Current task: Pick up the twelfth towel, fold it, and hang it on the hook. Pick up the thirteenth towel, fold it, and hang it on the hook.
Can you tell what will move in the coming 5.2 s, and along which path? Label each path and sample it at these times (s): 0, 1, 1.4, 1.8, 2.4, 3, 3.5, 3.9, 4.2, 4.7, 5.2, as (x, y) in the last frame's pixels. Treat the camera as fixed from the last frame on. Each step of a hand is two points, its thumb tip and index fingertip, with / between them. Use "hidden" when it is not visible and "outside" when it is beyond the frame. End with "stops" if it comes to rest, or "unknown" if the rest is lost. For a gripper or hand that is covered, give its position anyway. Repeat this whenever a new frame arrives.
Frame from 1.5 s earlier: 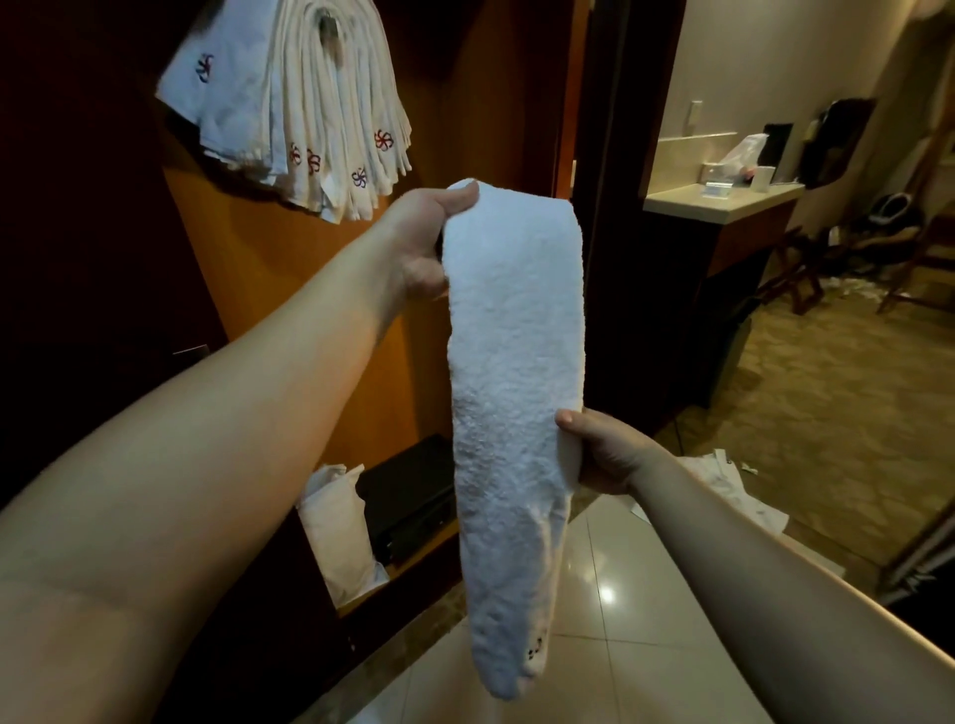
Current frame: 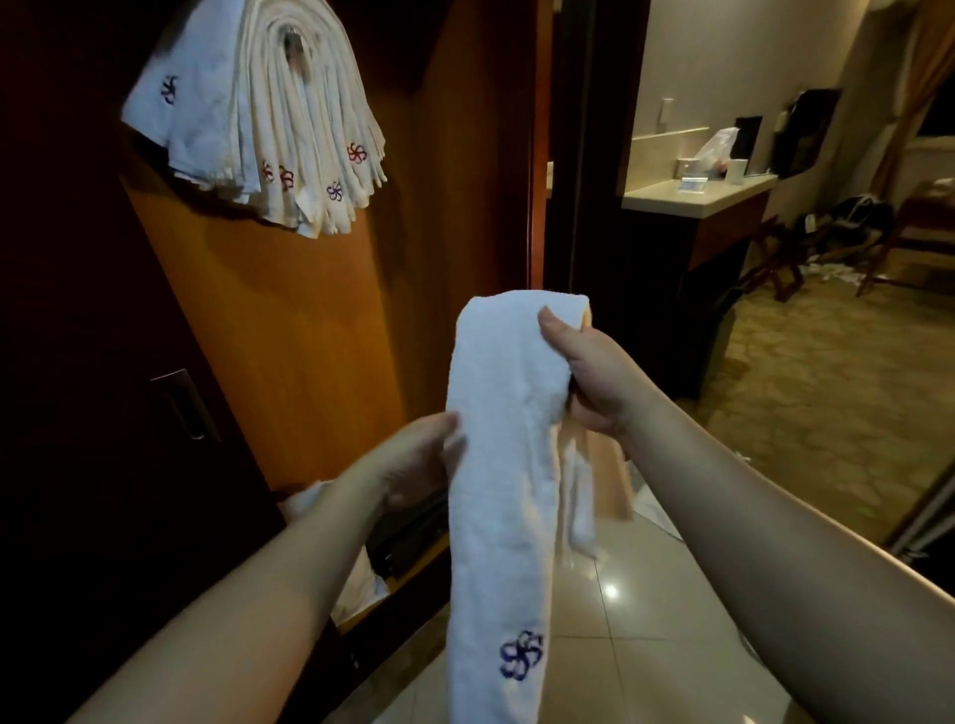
white towel with purple flower: (510, 388) (545, 246) (524, 159) (479, 125) (353, 63) outside outside outside outside outside outside
left hand: (472, 398)/(503, 420) (487, 414)/(484, 411) (447, 247)/(492, 281) (430, 197)/(448, 220) (278, 56)/(320, 96) outside outside outside/(180, 38) (144, 11)/(189, 41) (190, 70)/(198, 97) (279, 184)/(280, 193)
right hand: (532, 310)/(511, 325) (583, 216)/(575, 224) (545, 130)/(532, 155) (496, 100)/(484, 136) (419, 74)/(411, 88) outside outside (378, 11)/(359, 38) (371, 62)/(360, 77) (362, 123)/(380, 157) (379, 195)/(386, 195)

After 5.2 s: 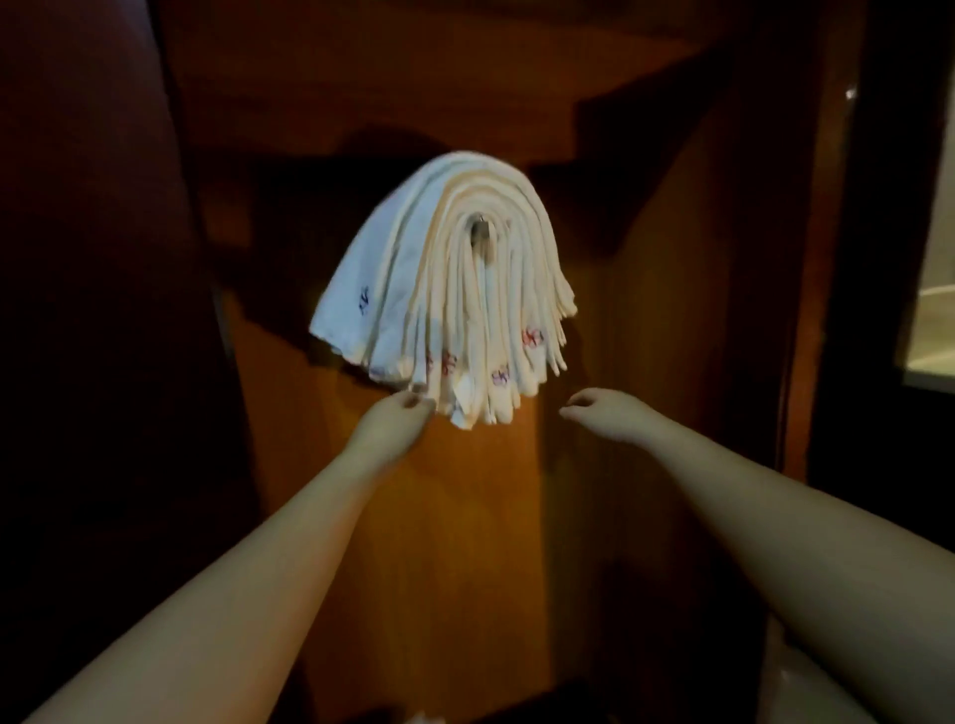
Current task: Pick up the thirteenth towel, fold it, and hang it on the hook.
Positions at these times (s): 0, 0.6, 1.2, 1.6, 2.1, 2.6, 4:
left hand: (431, 398)/(432, 403) outside outside outside outside outside outside
right hand: (559, 408)/(567, 403) outside outside outside outside outside outside

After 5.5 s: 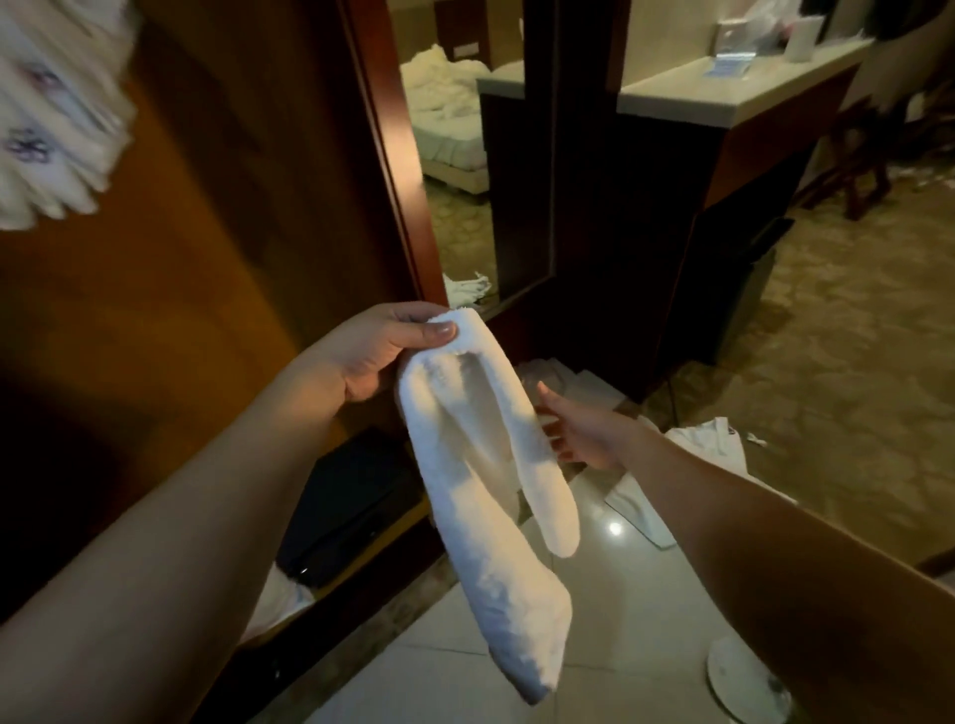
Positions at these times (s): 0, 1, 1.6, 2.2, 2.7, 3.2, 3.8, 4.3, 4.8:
white towel with red flower: (485, 485) outside outside outside outside outside outside outside outside
left hand: (452, 338)/(468, 333) outside outside outside outside outside outside outside outside
right hand: (533, 386)/(521, 413) (96, 582)/(167, 647) outside outside (180, 564)/(205, 559) (199, 614)/(212, 637) outside outside outside

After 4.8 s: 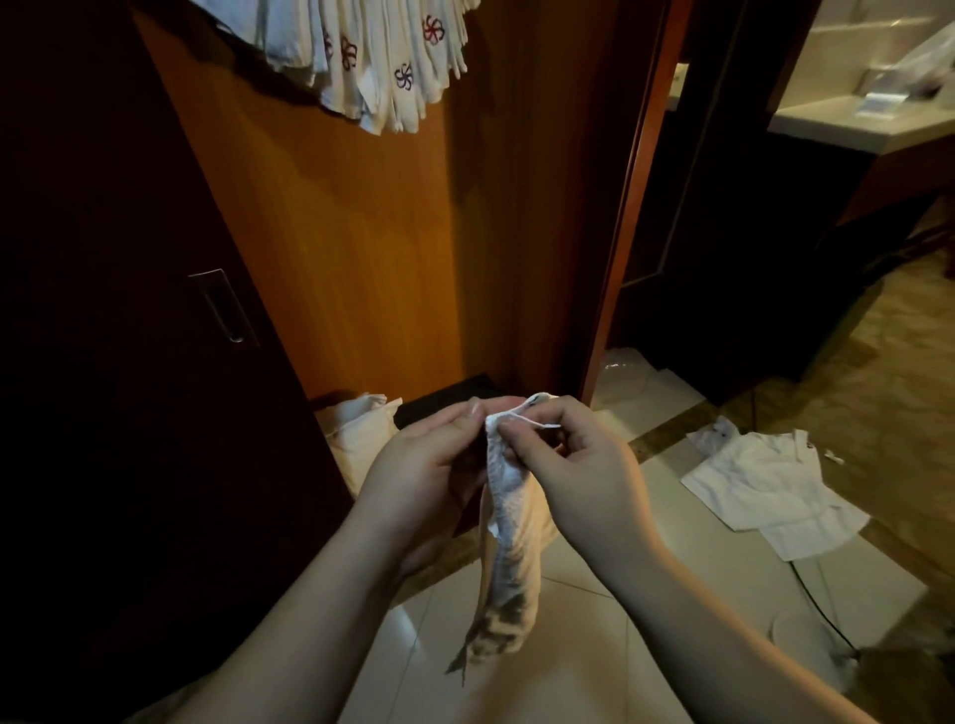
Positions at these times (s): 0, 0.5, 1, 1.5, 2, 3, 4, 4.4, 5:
white towel with red flower: (512, 537) (516, 542) (458, 490) (481, 425) (509, 392) (497, 419) (511, 513) (514, 519) (504, 522)
left hand: (482, 400)/(521, 397) (479, 387)/(499, 376) (389, 331)/(409, 325) (366, 268)/(383, 260) (375, 173)/(395, 167) (422, 303)/(451, 308) (490, 436)/(511, 430) (499, 422)/(525, 442) (498, 382)/(537, 427)
right hand: (500, 419)/(502, 418) (508, 453)/(537, 464) (569, 397)/(578, 380) (585, 309)/(605, 299) (642, 178)/(635, 185) (573, 249)/(537, 264) (530, 428)/(506, 428) (494, 449)/(490, 428) (510, 460)/(505, 434)

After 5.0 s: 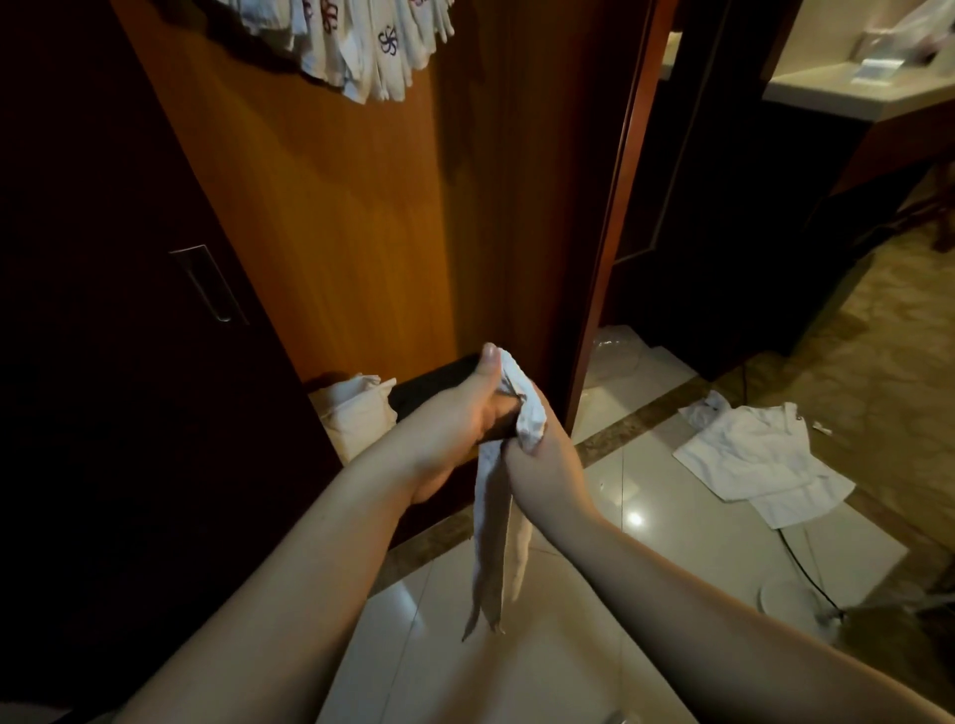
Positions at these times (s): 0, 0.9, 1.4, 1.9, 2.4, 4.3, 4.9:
white towel with red flower: (500, 493) (532, 427) (497, 388) (493, 350) (516, 341) outside outside
left hand: (492, 352)/(531, 398) (528, 392)/(542, 381) (493, 227)/(477, 245) (476, 156)/(475, 182) (486, 130)/(493, 156) (533, 251)/(549, 231) (458, 276)/(460, 265)
right hand: (505, 432)/(500, 407) (597, 251)/(536, 284) (511, 391)/(508, 380) (528, 355)/(505, 339) (544, 362)/(499, 360) outside outside

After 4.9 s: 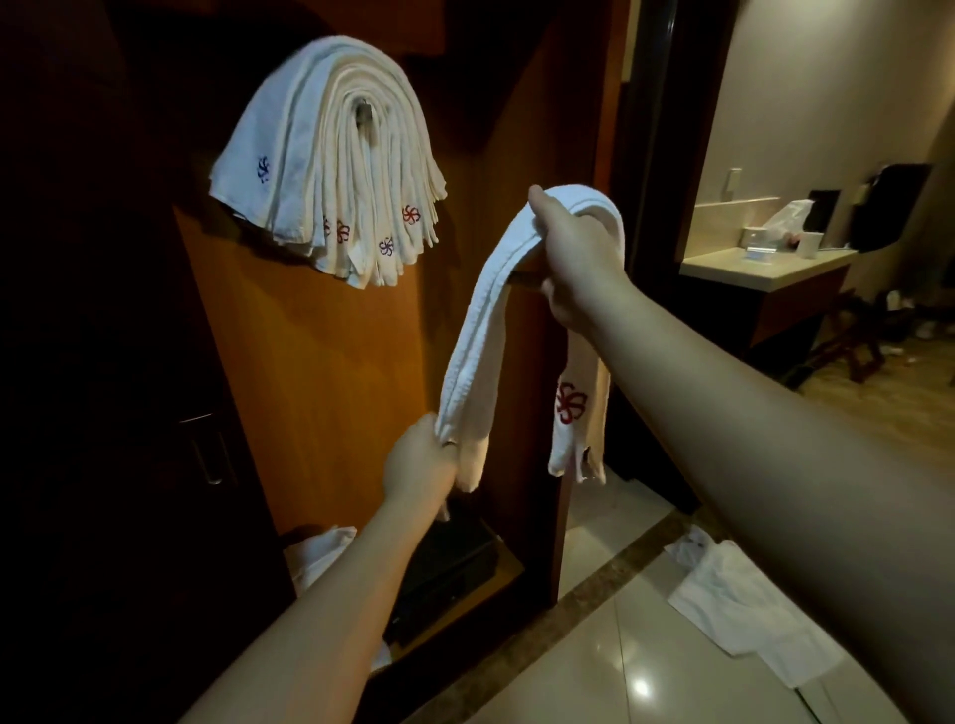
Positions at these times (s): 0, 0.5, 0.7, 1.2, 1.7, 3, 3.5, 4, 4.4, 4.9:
white towel with red flower: (555, 209) (551, 292) (553, 272) (571, 292) (593, 331) (532, 312) (479, 295) (443, 225) (421, 133) (362, 26)
left hand: (452, 440)/(453, 431) (409, 425)/(414, 417) (385, 436)/(389, 430) (382, 423)/(398, 403) (353, 427)/(375, 415) (494, 397)/(539, 411) (423, 312)/(445, 315) (379, 210)/(391, 217) (357, 115)/(379, 139) outside/(294, 2)
right hand: (526, 190)/(521, 229) (558, 285)/(563, 290) (571, 250)/(566, 257) (614, 238)/(598, 249) (623, 307)/(631, 308) (512, 309)/(503, 340) (505, 267)/(486, 294) (514, 220)/(496, 233) (492, 122)/(479, 141) (437, 2)/(418, 47)

